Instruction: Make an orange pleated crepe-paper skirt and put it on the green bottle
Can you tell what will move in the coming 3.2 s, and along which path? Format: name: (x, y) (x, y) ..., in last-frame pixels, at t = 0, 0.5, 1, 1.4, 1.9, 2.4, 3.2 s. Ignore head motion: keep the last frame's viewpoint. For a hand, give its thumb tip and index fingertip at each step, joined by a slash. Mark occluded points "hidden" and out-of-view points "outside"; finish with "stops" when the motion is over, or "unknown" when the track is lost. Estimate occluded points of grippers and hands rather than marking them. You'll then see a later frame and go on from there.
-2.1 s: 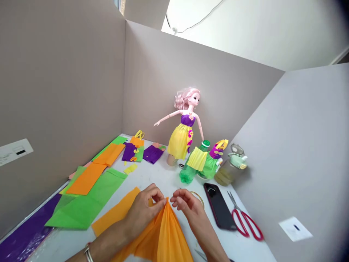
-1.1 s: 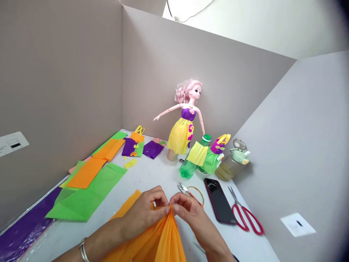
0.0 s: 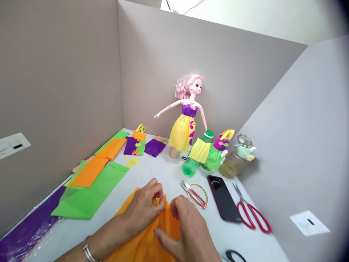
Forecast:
orange pleated crepe-paper sheet: (153, 237) (158, 233) (160, 232) (161, 234) (162, 233) (164, 231) (167, 233)
left hand: (162, 198)/(159, 203) (168, 197)/(161, 202) (169, 199)/(162, 205) (167, 205)/(165, 212) (169, 204)/(165, 212) (171, 204)/(169, 212) (173, 209)/(172, 217)
right hand: (163, 229)/(172, 220) (174, 211)/(173, 204) (177, 204)/(176, 202) (171, 206)/(173, 211) (172, 207)/(176, 212) (177, 204)/(177, 212) (178, 209)/(181, 216)

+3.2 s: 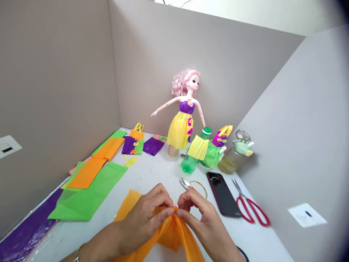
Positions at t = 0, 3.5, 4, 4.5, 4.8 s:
orange pleated crepe-paper sheet: (166, 231) (212, 221) (197, 223) (187, 229) (196, 246)
left hand: (172, 207)/(171, 215) (187, 233)/(193, 230) (195, 255)/outside (154, 199)/(166, 188) (160, 197)/(177, 191)

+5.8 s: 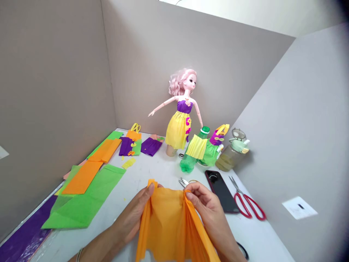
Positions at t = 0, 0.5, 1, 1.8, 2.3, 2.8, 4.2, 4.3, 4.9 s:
orange pleated crepe-paper sheet: (172, 222) (170, 220) (171, 221) (170, 229) (169, 231) (169, 233) (167, 228) stops
left hand: (155, 186)/(162, 192) (166, 193)/(163, 199) (167, 200)/(164, 202) (170, 209)/(164, 201) (169, 205)/(165, 210) (169, 204)/(163, 210) (167, 201)/(163, 208) (168, 201)/(164, 208) (170, 205)/(164, 208)
right hand: (187, 192)/(186, 196) (178, 195)/(177, 202) (177, 197)/(173, 199) (174, 202)/(172, 206) (172, 208)/(172, 211) (169, 209)/(169, 207) (173, 203)/(171, 208) (173, 205)/(171, 210) (170, 205)/(167, 205)

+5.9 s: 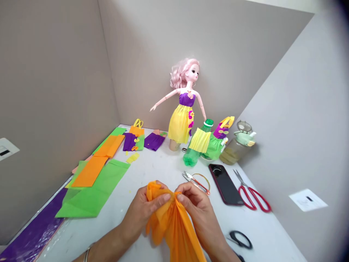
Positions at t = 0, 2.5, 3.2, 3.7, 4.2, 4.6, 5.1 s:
orange pleated crepe-paper sheet: (174, 220) (209, 214) (214, 214) (195, 198) (185, 202) (181, 194) (175, 191)
left hand: (172, 193)/(166, 196) (170, 190)/(178, 186) (179, 202)/(186, 201) (174, 196)/(170, 196) (174, 209)/(177, 211) (187, 197)/(186, 191) (181, 194)/(182, 199)

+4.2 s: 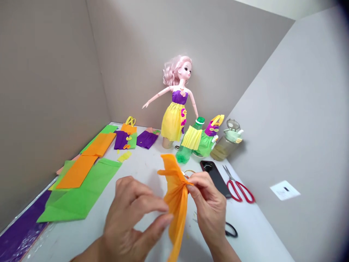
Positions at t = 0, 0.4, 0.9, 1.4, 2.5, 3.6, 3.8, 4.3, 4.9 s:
orange pleated crepe-paper sheet: (176, 198) (172, 191) (167, 188) (165, 186) (164, 213) (165, 216) (164, 216) (167, 219) (163, 214)
left hand: (165, 206)/(168, 208) (179, 193)/(178, 188) (173, 191)/(174, 195) (169, 191)/(170, 198) (148, 167)/(152, 166) (162, 182)/(159, 189) (158, 178)/(154, 182) (158, 180)/(153, 183) (155, 186)/(158, 180)
right hand: (190, 184)/(188, 187) (182, 191)/(181, 193) (180, 191)/(178, 194) (175, 193)/(174, 195) (183, 190)/(182, 193) (180, 194)/(179, 195) (182, 192)/(181, 193) (186, 196)/(184, 197) (181, 191)/(181, 194)

